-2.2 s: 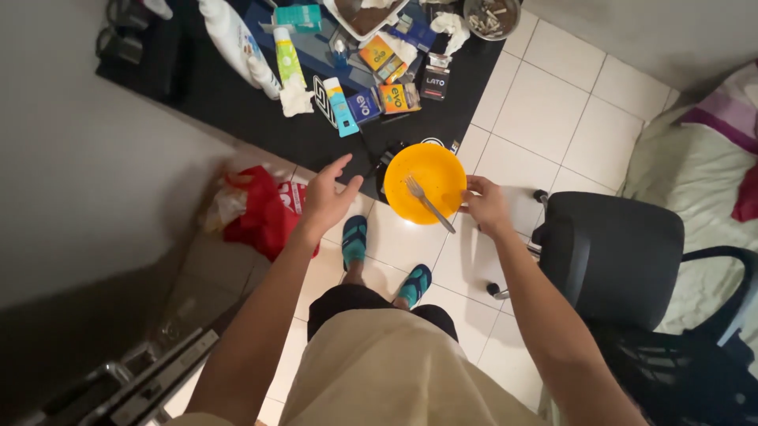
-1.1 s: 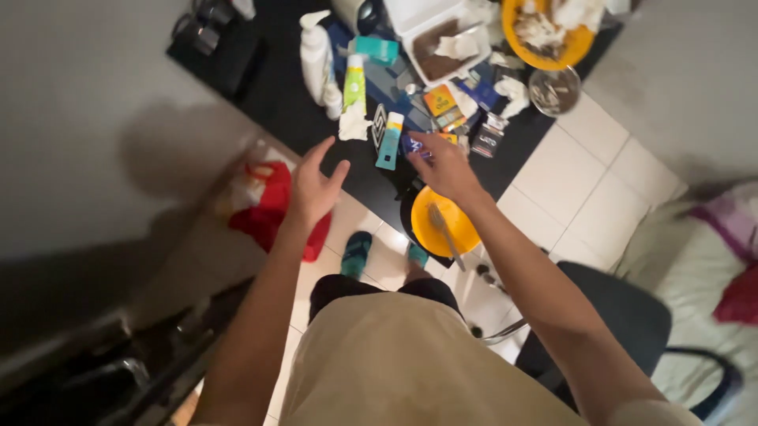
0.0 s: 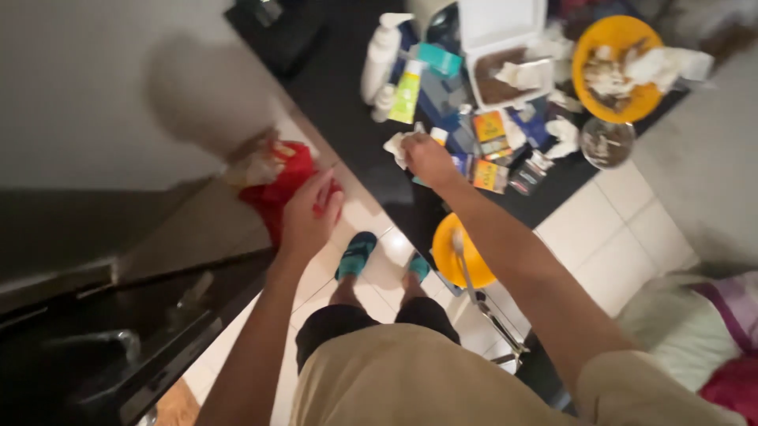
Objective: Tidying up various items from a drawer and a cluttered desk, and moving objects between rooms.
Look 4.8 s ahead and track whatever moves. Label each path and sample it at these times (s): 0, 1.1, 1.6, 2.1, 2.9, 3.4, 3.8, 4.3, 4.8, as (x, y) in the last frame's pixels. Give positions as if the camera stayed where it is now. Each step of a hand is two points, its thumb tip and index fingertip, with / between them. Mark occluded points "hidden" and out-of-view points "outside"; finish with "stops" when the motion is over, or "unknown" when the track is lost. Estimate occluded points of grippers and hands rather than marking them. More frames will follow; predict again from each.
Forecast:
small crumpled white tissue: (400, 147) (477, 246) (483, 250) stops
crumpled white napkin: (519, 75) (519, 75) (519, 75) (519, 75) (522, 79) (518, 84) (520, 83) (519, 119) (481, 241)
left hand: (342, 195)/(334, 174) (443, 227)/(442, 197) (461, 257)/(446, 229) (461, 238)/(444, 213) (511, 184)/(487, 171) (507, 195)/(478, 186) (501, 213)/(471, 206) (500, 222)/(470, 214) (474, 272)/(449, 262)
right hand: (414, 154)/(411, 147) (497, 250)/(499, 244) (571, 247)/(572, 234) (575, 205)/(577, 187) (544, 82)/(517, 78) (526, 82)/(517, 84) (524, 82)/(516, 81) (519, 117)/(514, 112) (486, 234)/(480, 232)

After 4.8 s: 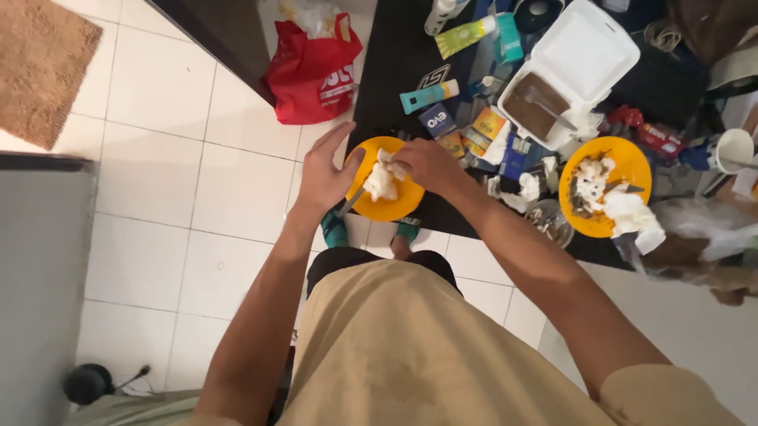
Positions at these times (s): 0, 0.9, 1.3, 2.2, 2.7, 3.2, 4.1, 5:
black Lato cigarette pack: (475, 184) (475, 184) (470, 187) (390, 171) (392, 174) (392, 174) hidden hidden
yellow Evo cigarette pack: (451, 144) (451, 144) (451, 144) (451, 144) (446, 149) (449, 148) (389, 170) (394, 182)
left hand: (360, 153)/(352, 125) (407, 170)/(410, 140) (416, 182)/(414, 154) (361, 183)/(355, 152) (358, 170)/(353, 141) (366, 163)/(358, 133) (357, 175)/(344, 146) (389, 158)/(379, 132)
right hand: (398, 165)/(396, 160) (514, 191)/(512, 168) (485, 207)/(483, 175) (399, 191)/(407, 154) (436, 167)/(445, 138) (440, 165)/(456, 125) (387, 188)/(390, 135) (471, 154)/(475, 138)

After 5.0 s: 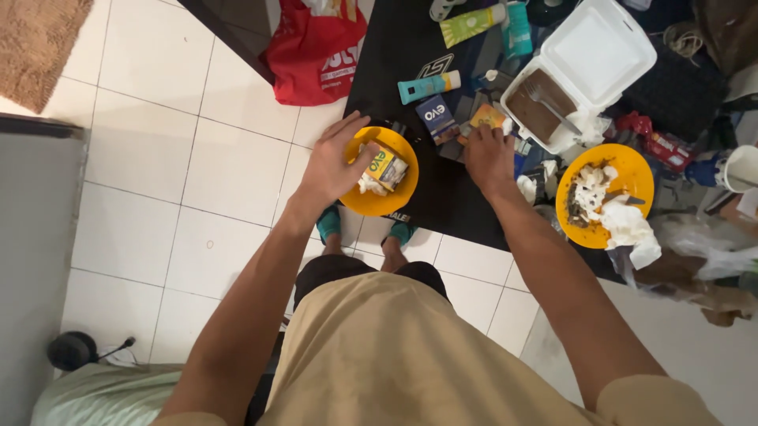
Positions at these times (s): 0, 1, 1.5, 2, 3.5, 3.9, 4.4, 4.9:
yellow Evo cigarette pack: (486, 121) (372, 153) (378, 147) (386, 153) (389, 173) stops
blue Evo cigarette pack: (437, 118) (437, 118) (437, 118) (437, 118) (404, 143) (385, 150) (390, 157) (390, 157)
left hand: (375, 150)/(368, 120) (368, 185)/(364, 130) (337, 176)/(322, 125) (319, 178)/(307, 138) (356, 167)/(345, 132) (354, 171)/(344, 140) (381, 166)/(378, 135) (427, 162)/(426, 132)
right hand: (466, 150)/(472, 133) (400, 151)/(401, 114) (381, 172)/(396, 133) (386, 178)/(402, 148) (408, 165)/(412, 126) (396, 172)/(392, 141) (438, 157)/(447, 126) (490, 161)/(509, 136)

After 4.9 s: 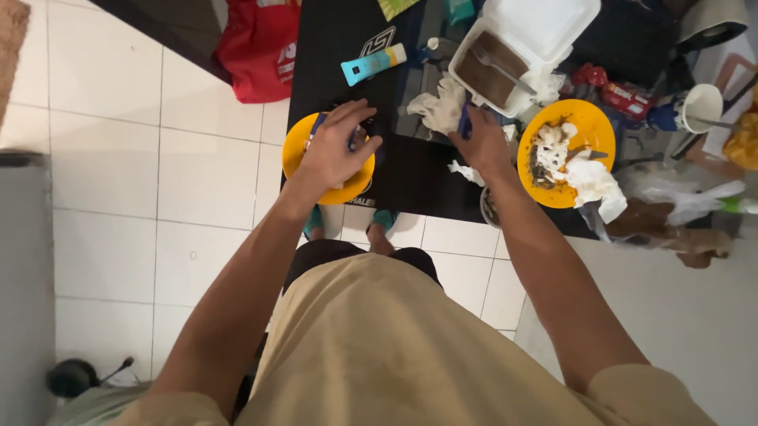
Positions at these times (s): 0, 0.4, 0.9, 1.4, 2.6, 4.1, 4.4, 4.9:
blue Evo cigarette pack: (467, 122) (460, 125) (383, 117) (335, 132) (338, 137) (333, 134) stops
large crumpled white tissue: (438, 108) (438, 108) (438, 108) (438, 108) (438, 108) (428, 106) (433, 104) (359, 128)
left hand: (376, 141)/(372, 110) (347, 134)/(346, 111) (344, 156)/(332, 122) (326, 162)/(320, 117) (291, 150)/(290, 126) (355, 134)/(342, 102) (359, 135)/(344, 107) (328, 145)/(320, 114)
right hand: (449, 133)/(467, 106) (451, 135)/(464, 106) (378, 136)/(383, 77) (354, 136)/(365, 104) (350, 156)/(354, 126) (433, 134)/(437, 101) (441, 131)/(435, 112) (392, 147)/(381, 128)

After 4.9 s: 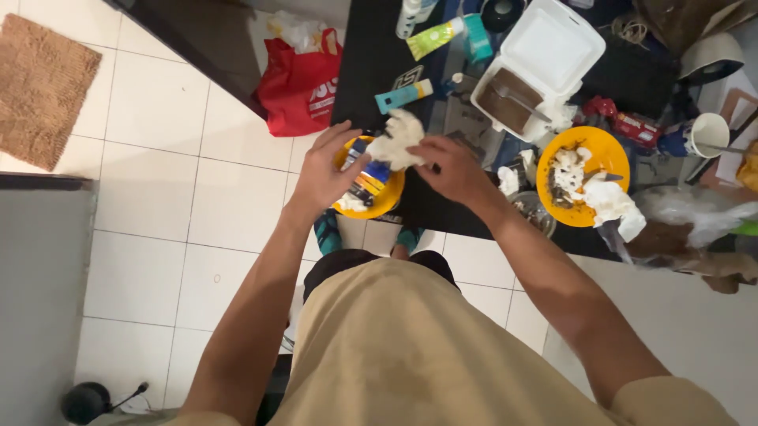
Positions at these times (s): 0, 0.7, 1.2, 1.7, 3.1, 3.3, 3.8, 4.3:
large crumpled white tissue: (397, 141) (345, 180) (356, 175) stops
twisted white tissue: (489, 182) (489, 182) (489, 182) (489, 182) (446, 165) (407, 171) (388, 172) (389, 169)
left hand: (365, 160)/(359, 133) (335, 203)/(344, 175) (356, 172)/(355, 145) (424, 170)/(427, 139) (375, 149)/(372, 124) (364, 164)/(361, 135) (350, 181)/(348, 154) (366, 159)/(366, 132)
right hand: (420, 165)/(411, 147) (368, 208)/(355, 186) (390, 187)/(381, 167) (476, 175)/(481, 151) (456, 161)/(458, 143) (409, 168)/(412, 145) (387, 177)/(396, 164) (419, 169)/(426, 159)

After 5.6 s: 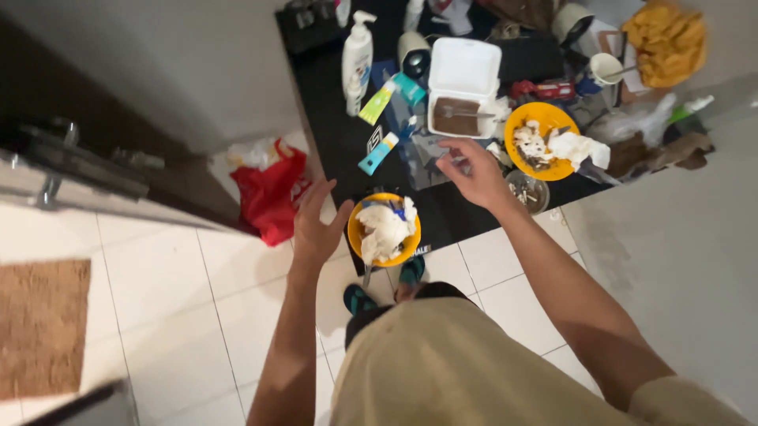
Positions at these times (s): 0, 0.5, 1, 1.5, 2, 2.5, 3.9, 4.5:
yellow cloth: (664, 43) (664, 43) (664, 43) (664, 43) (664, 43) (674, 22) outside outside
left hand: (351, 205)/(334, 184) (386, 194)/(371, 170) (509, 168)/(498, 144) (633, 137)/(628, 112) (684, 64)/(683, 37) (663, 35)/(654, 14) (737, 6)/outside outside
right hand: (440, 165)/(440, 146) (491, 160)/(492, 143) (620, 152)/(619, 141) (729, 161)/(737, 147) outside (694, 46)/(707, 30) outside outside

